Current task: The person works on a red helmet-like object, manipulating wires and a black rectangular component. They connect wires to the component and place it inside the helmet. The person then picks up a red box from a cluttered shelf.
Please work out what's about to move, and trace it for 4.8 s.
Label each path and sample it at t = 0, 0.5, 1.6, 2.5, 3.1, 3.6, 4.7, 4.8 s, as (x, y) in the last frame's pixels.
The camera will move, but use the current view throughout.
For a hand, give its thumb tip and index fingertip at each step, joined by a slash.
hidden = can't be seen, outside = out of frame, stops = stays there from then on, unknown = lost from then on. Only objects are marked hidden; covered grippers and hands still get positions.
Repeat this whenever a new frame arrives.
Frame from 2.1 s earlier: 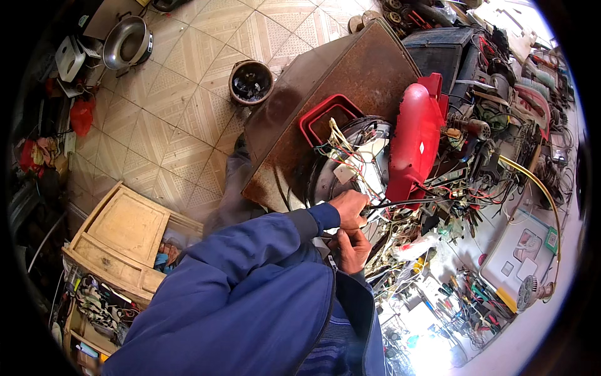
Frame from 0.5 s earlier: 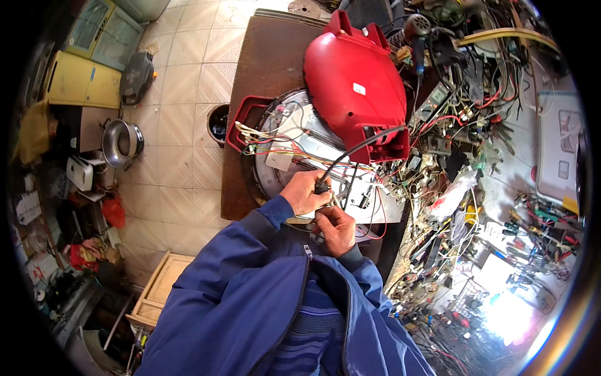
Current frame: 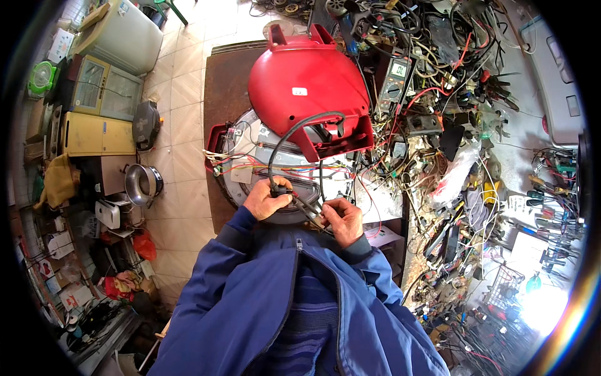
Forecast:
black power cord with plug: (278, 147) (290, 140) (287, 155) stops
red and black multimeter test leads: (324, 221) (353, 233) (332, 203) (354, 220) (341, 201) stops
left hand: (289, 198)/(290, 190) (284, 194)/(286, 188) (301, 199)/(302, 191) (212, 178)/(207, 167) (221, 164)/(219, 158) (208, 159)/(207, 151) (228, 184)/(223, 172) (227, 184)/(223, 172)
right hand: (325, 207)/(323, 207) (361, 215)/(360, 214) (303, 208)/(302, 188) (396, 177)/(399, 176) (265, 168)/(265, 155) (260, 165)/(257, 159) (248, 168)/(245, 156) (236, 166)/(233, 152)

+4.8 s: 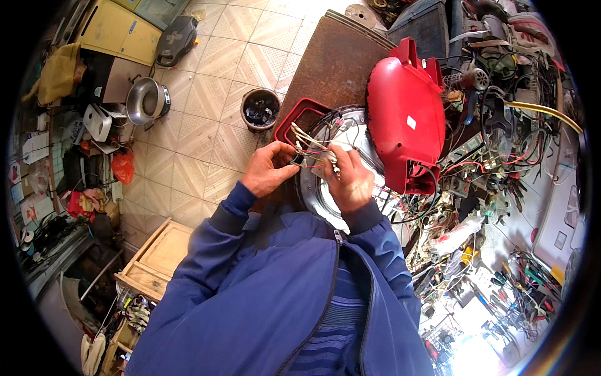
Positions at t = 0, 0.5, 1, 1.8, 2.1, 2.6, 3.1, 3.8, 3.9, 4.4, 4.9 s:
bundle of colored wires: (314, 154) (321, 164) (326, 172) (322, 167) (322, 168) (320, 168) (323, 168) (319, 157) (319, 155) (319, 158) (322, 163)
left hand: (296, 169)/(295, 152) (296, 178)/(296, 161) (297, 190)/(299, 173) (288, 174)/(287, 156) (291, 178)/(290, 158) (284, 176)/(289, 160) (289, 166)/(292, 149) (296, 155)/(295, 137) (294, 155)/(296, 140) (293, 152)/(291, 148) (293, 177)/(301, 169)
right hand: (326, 162)/(332, 147) (355, 181)/(356, 170) (393, 170)/(391, 163) (386, 141)/(384, 138) (395, 152)/(391, 150) (399, 162)/(398, 159) (391, 176)/(391, 172) (320, 205)/(326, 193) (320, 203)/(327, 193) (329, 206)/(337, 196) (335, 207)/(341, 199)

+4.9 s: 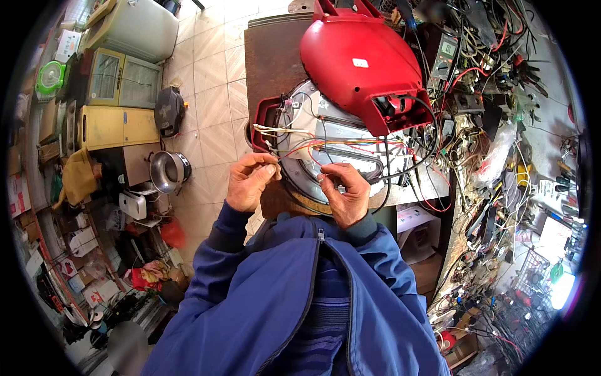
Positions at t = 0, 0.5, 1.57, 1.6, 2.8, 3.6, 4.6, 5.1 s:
left hand: (269, 168)/(273, 159) (269, 173)/(276, 161) (277, 173)/(274, 155) (277, 171)/(273, 153) (271, 168)/(267, 162) (279, 189)/(275, 184) (268, 128)/(272, 120) (266, 132)/(270, 125)
right hand: (321, 179)/(324, 169) (323, 179)/(322, 172) (354, 164)/(354, 158) (354, 164)/(354, 158) (361, 161)/(360, 156) (384, 155)/(384, 149) (352, 117)/(351, 111) (348, 111)/(345, 108)

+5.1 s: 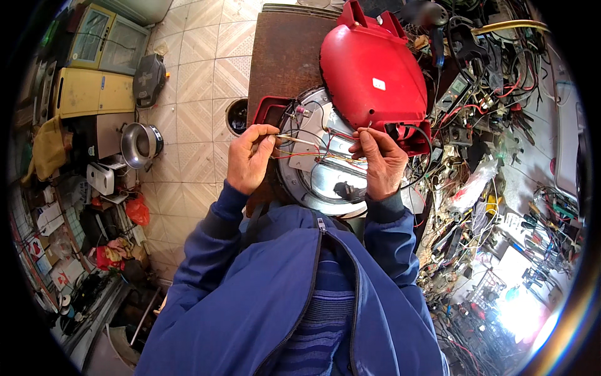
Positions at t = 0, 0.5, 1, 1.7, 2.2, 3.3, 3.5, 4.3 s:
left hand: (271, 137)/(275, 130) (306, 185)/(302, 137) (293, 172)/(293, 162) (296, 178)/(294, 192) (307, 197)/(299, 196) (313, 195)/(307, 194) (316, 181)/(306, 177) (272, 155)/(281, 164)
right hand: (364, 135)/(359, 129) (334, 141)/(333, 135) (320, 158)/(322, 149) (307, 176)/(304, 179) (327, 185)/(325, 188) (323, 182)/(319, 155) (327, 183)/(325, 152) (312, 208)/(312, 205)

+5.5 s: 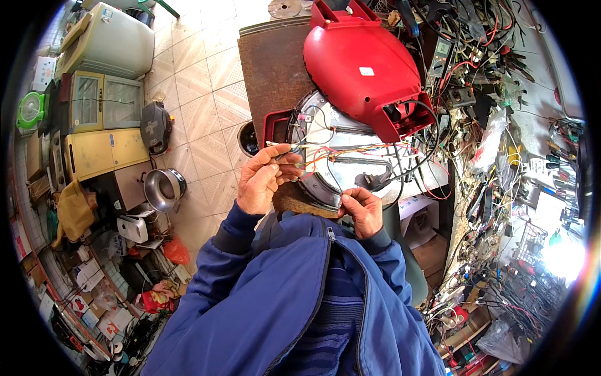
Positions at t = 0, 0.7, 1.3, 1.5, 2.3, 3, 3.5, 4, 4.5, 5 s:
left hand: (274, 166)/(286, 146) (274, 162)/(283, 147) (272, 161)/(278, 146) (272, 162)/(279, 146) (280, 166)/(282, 154) (297, 171)/(298, 169) (282, 159)/(281, 153) (287, 155)/(292, 155) (288, 158)/(295, 159) (283, 157)/(290, 158)
right hand: (345, 197)/(342, 196) (335, 200)/(333, 200) (324, 206)/(325, 203) (318, 207)/(319, 202) (304, 202)/(305, 199) (350, 178)/(355, 167) (362, 167)/(368, 151) stops

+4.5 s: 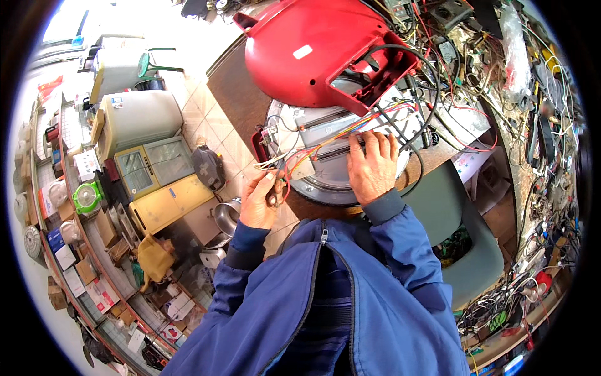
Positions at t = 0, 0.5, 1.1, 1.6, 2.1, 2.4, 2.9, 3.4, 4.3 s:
left hand: (269, 176)/(278, 173) (265, 176)/(274, 174) (266, 176)/(276, 176) (265, 176)/(274, 177) (265, 179)/(271, 173) (265, 183)/(270, 172) (270, 191)/(267, 173) (276, 186)/(268, 174) (288, 203)/(283, 201)
right hand: (356, 155)/(356, 134) (354, 155)/(353, 131) (354, 147)/(350, 132) (342, 145)/(342, 140) (356, 151)/(352, 141) (360, 155)/(357, 147) (359, 153)/(357, 147) stops

